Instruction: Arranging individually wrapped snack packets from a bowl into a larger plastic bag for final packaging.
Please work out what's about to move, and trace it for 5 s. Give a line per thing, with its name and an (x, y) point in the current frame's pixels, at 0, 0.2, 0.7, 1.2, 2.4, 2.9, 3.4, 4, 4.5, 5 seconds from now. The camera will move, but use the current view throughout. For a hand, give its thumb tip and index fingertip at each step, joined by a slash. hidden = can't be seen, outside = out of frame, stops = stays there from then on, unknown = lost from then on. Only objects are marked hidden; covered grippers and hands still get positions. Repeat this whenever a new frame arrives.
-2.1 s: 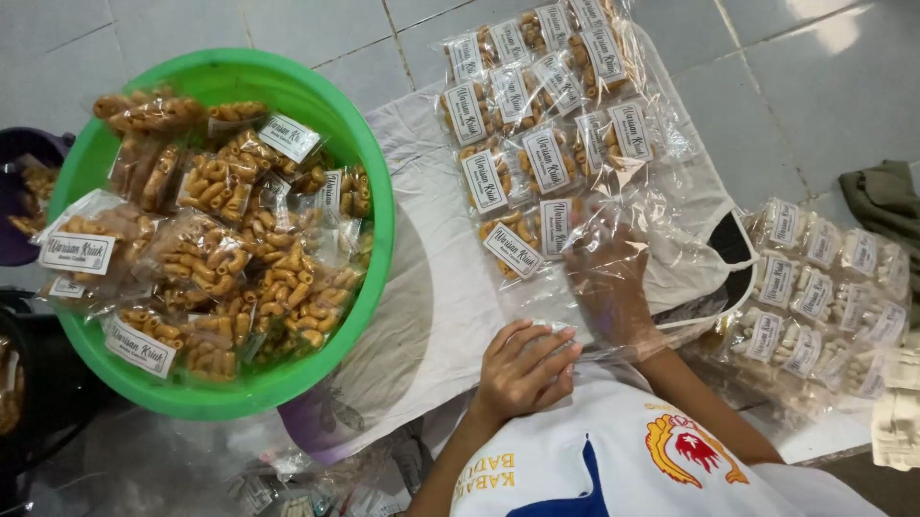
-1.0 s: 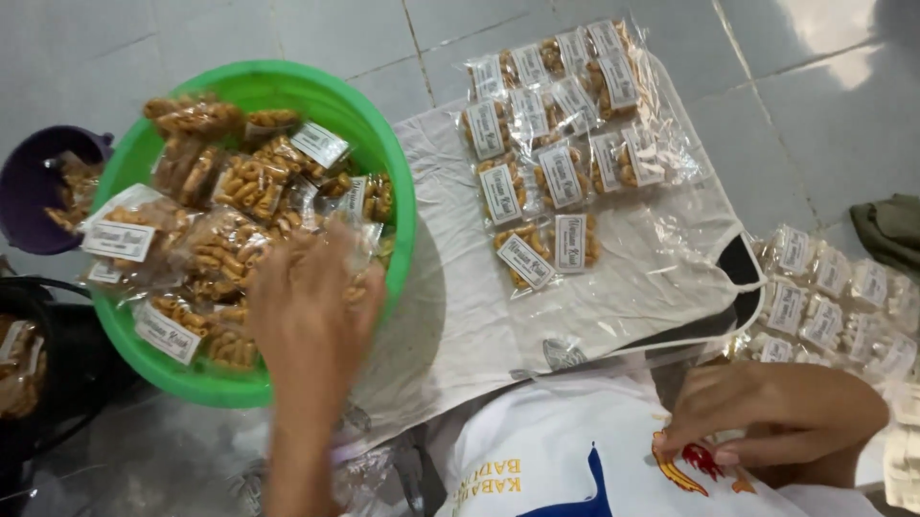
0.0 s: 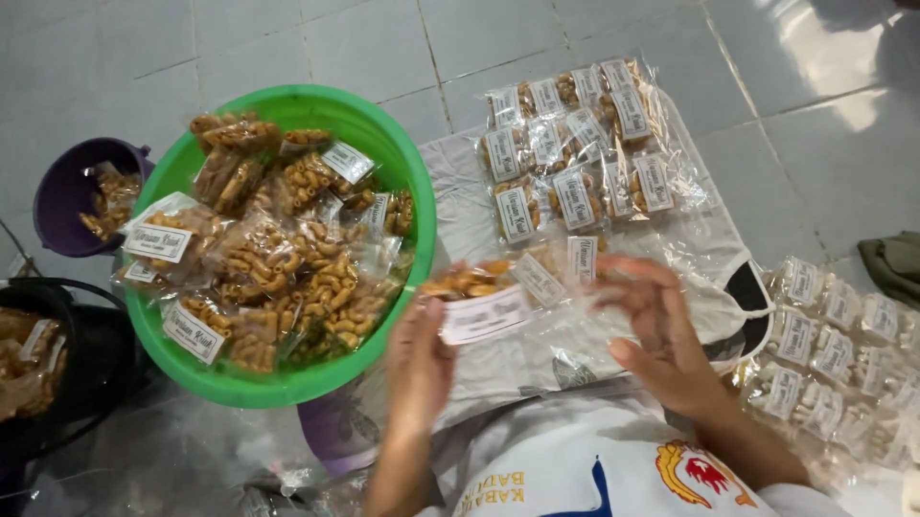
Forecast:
small labelled macaroni snack packet: (479, 302) (523, 305) (565, 315) (565, 325) (562, 297) (721, 388) (621, 368) (638, 253) (624, 247) (629, 251)
left hand: (438, 308)/(454, 274) (486, 320)/(491, 288) (551, 324)/(544, 309) (538, 317)/(549, 335) (563, 309)/(543, 292) (595, 373)/(613, 347) (593, 329)/(595, 307) (601, 373)/(612, 356) stops
right hand: (606, 347)/(619, 262) (568, 317)/(621, 228) (591, 311)/(583, 294) (598, 313)/(632, 272) (572, 336)/(583, 266) (732, 400)/(696, 390) (643, 363)/(634, 371) (640, 261)/(674, 236) (625, 250)/(639, 247) (612, 274)/(629, 271)

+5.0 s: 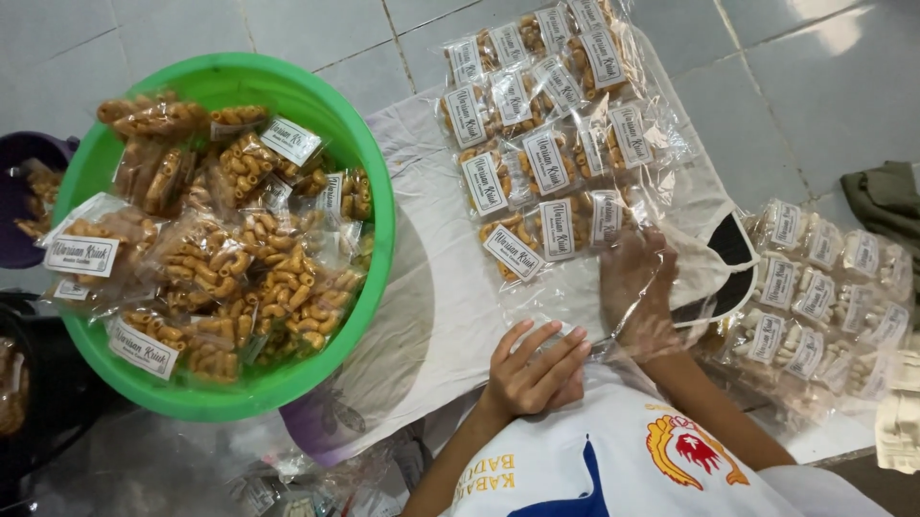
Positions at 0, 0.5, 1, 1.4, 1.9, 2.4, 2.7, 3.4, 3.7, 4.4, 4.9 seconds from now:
small labelled macaroni snack packet: hidden hidden hidden (172, 197) (504, 352) (578, 368) outside (586, 312) (589, 281) (607, 257) (599, 294)
left hand: (582, 366)/(591, 342) (544, 385)/(542, 355) (270, 197)/(223, 170) (233, 188)/(208, 170) (508, 356)/(502, 308) (589, 412)/(550, 324) (581, 354)/(583, 336) (580, 343)/(585, 324) (576, 344)/(579, 330) (575, 349)/(578, 337) (578, 354)/(582, 340)
right hand: (592, 250)/(609, 245) (734, 423)/(718, 460) (707, 421)/(687, 435) (707, 405)/(690, 420) (549, 342)/(535, 288) (612, 326)/(598, 292) (682, 415)/(674, 397) (622, 303)/(606, 278) (613, 294)/(610, 252) (604, 301)/(627, 248) (628, 282)/(618, 248)

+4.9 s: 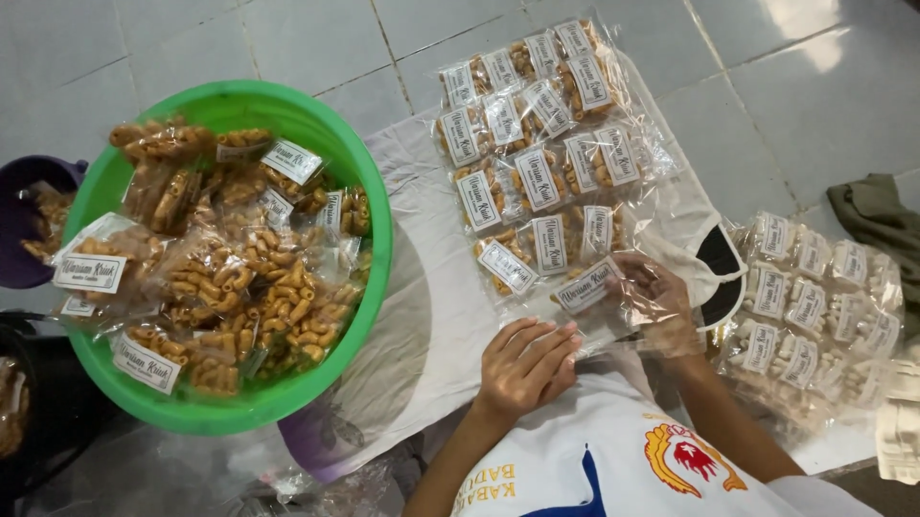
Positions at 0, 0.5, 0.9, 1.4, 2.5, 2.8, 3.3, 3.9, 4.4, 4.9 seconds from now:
small labelled macaroni snack packet: (589, 289) (601, 255) (638, 233) (641, 226) stops
large clear plastic bag of snack packets: (555, 213) (555, 213) (561, 216) (566, 218) (565, 216) (565, 216) (559, 215) (547, 191) (550, 205) (554, 206)
left hand: (574, 352)/(577, 339) (576, 351)/(579, 338) (576, 355)/(581, 343) (588, 357)/(593, 344) (543, 384)/(566, 336) (534, 321)/(493, 302) (502, 316)/(493, 304) (477, 296)/(479, 283) (472, 302)/(461, 309) (515, 242)/(505, 213)
right hand: (622, 283)/(612, 251) (648, 271)/(639, 260) (642, 269)/(646, 271) (658, 291)/(644, 286) (668, 330)/(655, 342) (692, 280)/(710, 260) (675, 260)/(659, 260) (687, 252)/(670, 242) (645, 262)/(652, 252) (668, 235)/(651, 235)

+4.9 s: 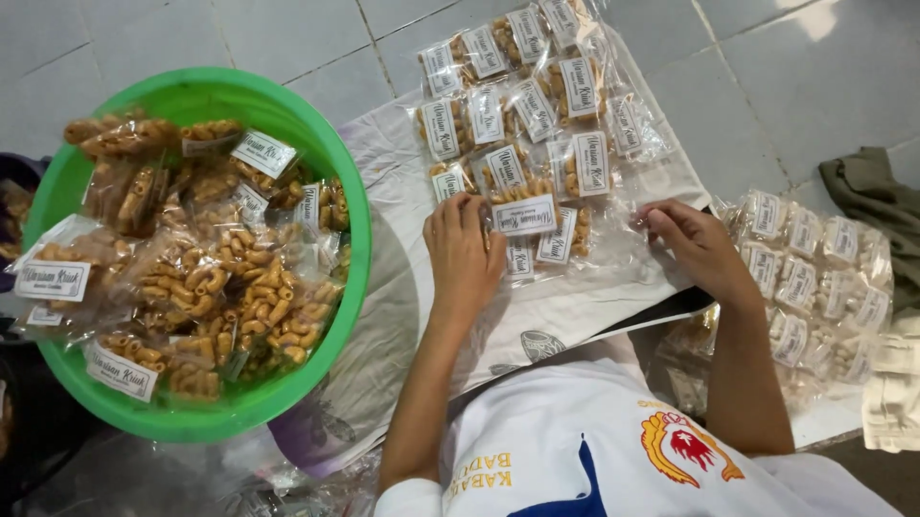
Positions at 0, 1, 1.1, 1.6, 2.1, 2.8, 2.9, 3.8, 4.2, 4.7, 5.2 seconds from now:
small labelled macaroni snack packet: (522, 208) (533, 221) (534, 225) (541, 232) (545, 240) stops
large clear plastic bag of snack packets: (536, 194) (540, 196) (540, 196) (541, 197) (543, 201) (544, 202) (543, 203) (545, 205) (543, 205) (545, 198) (526, 141)
left hand: (497, 232)/(486, 202) (503, 242)/(502, 206) (505, 241)/(504, 218) (532, 265)/(510, 225) (558, 288)/(514, 241) (549, 283)/(508, 231) (549, 279)/(500, 241) (514, 279)/(432, 251) (501, 299)/(463, 293) (473, 263)/(437, 236) (477, 194)/(406, 166)
right hand: (653, 219)/(636, 219) (655, 211)/(635, 213) (655, 209)/(635, 214) (652, 217)/(634, 214) (640, 238)/(619, 230) (634, 237)/(621, 231) (634, 236)/(620, 232) (630, 280)/(620, 242) (641, 273)/(629, 262) (654, 210)/(636, 217) (613, 152)/(628, 134)

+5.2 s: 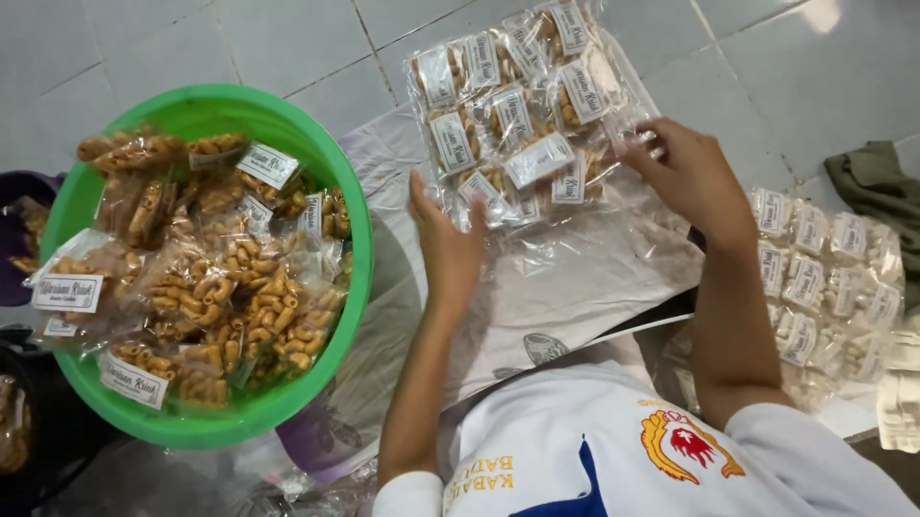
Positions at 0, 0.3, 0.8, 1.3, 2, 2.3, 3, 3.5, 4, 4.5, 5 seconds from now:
small labelled macaroni snack packet: (536, 157) (536, 157) (536, 157) (541, 153) (558, 144) (540, 146) (597, 169) (609, 162) stops
left hand: (481, 198)/(411, 171) (561, 300)/(560, 285) (560, 277)/(562, 255) (562, 301)/(565, 279) (561, 302)/(566, 278) (565, 303)/(570, 278) (571, 303)/(578, 280) (574, 307)/(581, 280) (578, 313)/(583, 289) (559, 315)/(561, 283) (550, 327)/(558, 293)
right hand: (617, 153)/(632, 135) (675, 215)/(705, 189) (573, 312)/(556, 297) (507, 194)/(504, 167) (545, 208)/(575, 165) (528, 205)/(526, 171) (592, 214)/(610, 180) (586, 224)/(597, 185) (516, 273)/(486, 229) (541, 260)/(517, 218) (570, 227)/(546, 181)

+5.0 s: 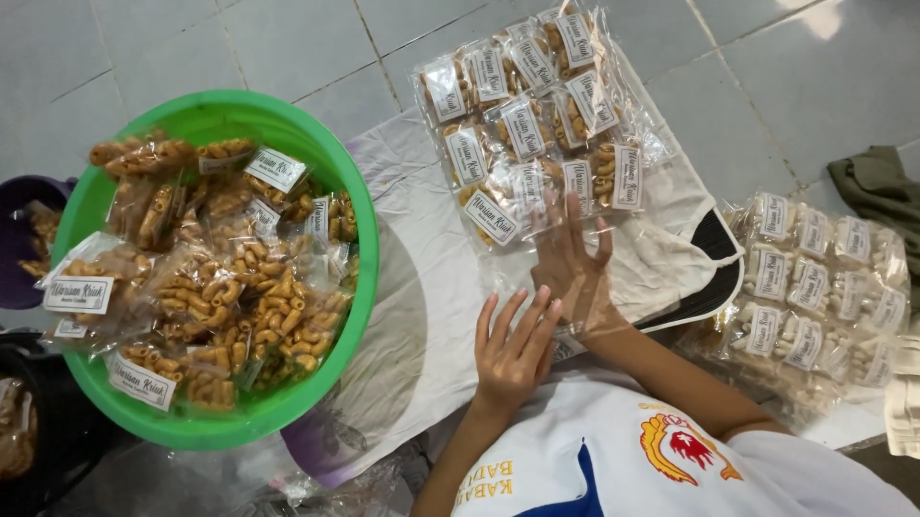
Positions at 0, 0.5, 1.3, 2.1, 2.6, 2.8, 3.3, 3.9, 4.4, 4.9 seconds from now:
large clear plastic bag of snack packets: (542, 167) (538, 162) (540, 163) (539, 168) (532, 161) (530, 150) (531, 153) (532, 148) (537, 109) (534, 110)
left hand: (555, 333)/(562, 299) (541, 326)/(558, 307) (496, 287)/(454, 255) (475, 291)/(463, 263) (480, 274)/(479, 251) (471, 255)/(465, 242) (447, 258)/(462, 242) (466, 220)/(426, 187) (470, 173)/(446, 126) (596, 162)/(583, 130)
right hand: (574, 234)/(550, 188) (609, 232)/(583, 193) (703, 264)/(695, 246) (666, 222)/(662, 223) (666, 219)/(644, 217) (663, 189)/(643, 179) (648, 205)/(646, 204) (637, 163)/(649, 145) (684, 108)/(658, 86) (646, 118)/(641, 115)

